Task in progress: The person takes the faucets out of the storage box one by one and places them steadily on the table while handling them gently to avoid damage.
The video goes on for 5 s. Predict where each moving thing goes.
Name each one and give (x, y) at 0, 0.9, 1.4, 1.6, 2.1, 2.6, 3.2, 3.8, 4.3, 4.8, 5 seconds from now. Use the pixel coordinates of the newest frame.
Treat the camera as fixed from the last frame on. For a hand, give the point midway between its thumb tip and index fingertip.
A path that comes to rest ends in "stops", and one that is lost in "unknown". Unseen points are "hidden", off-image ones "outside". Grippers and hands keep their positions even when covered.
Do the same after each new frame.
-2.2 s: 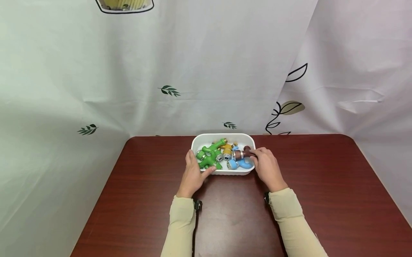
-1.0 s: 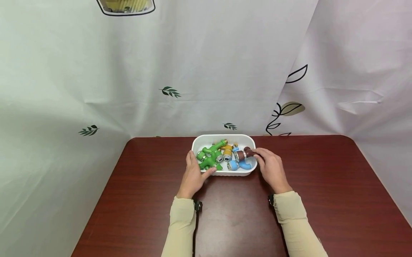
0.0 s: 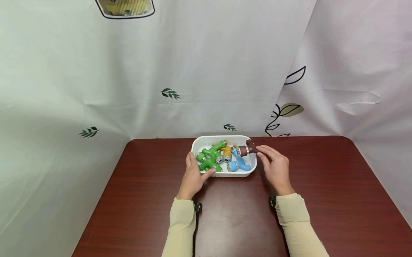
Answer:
brown faucet: (249, 148) (258, 144) (264, 142) (267, 142) (269, 144) (268, 147) (266, 150) stops
right hand: (256, 151) (265, 147) (271, 146) (273, 146) (276, 147) (274, 150) (272, 152) (271, 154) stops

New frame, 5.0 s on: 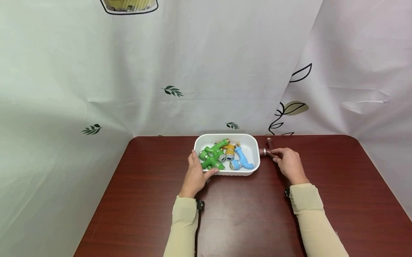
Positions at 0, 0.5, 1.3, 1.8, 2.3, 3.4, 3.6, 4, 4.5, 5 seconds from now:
right hand: (273, 156) (275, 156) (275, 158) (272, 153) (266, 151) (245, 157) (245, 157) (241, 160) (240, 162) (239, 163)

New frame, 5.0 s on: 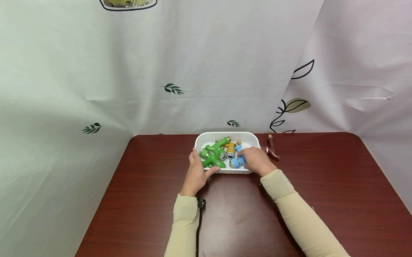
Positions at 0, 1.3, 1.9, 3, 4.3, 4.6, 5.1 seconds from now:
light blue faucet: (242, 159) (240, 157) (241, 155) (247, 150) (263, 147) (269, 147) (276, 147)
right hand: (240, 162) (238, 159) (238, 156) (243, 152) (261, 149) (267, 148) (275, 147)

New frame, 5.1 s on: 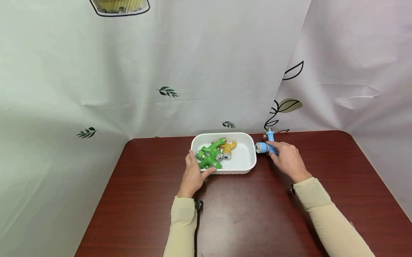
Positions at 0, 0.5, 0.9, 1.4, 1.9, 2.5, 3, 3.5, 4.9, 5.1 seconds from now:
light blue faucet: (270, 146) (277, 146) (283, 146) (287, 147) stops
right hand: (269, 147) (276, 147) (281, 147) (286, 148) (287, 150) (287, 151) (287, 151) (288, 151) (289, 147) (288, 146)

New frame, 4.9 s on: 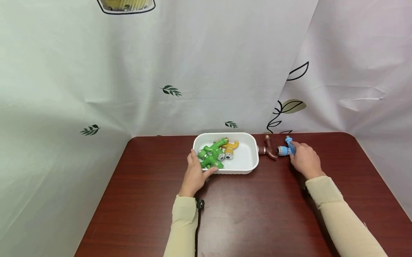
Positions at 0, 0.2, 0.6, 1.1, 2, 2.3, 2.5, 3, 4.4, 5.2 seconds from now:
right hand: (291, 148) (291, 147) (288, 145) (282, 142) (255, 147) (245, 149) (240, 149) (228, 150) (217, 162) (216, 168)

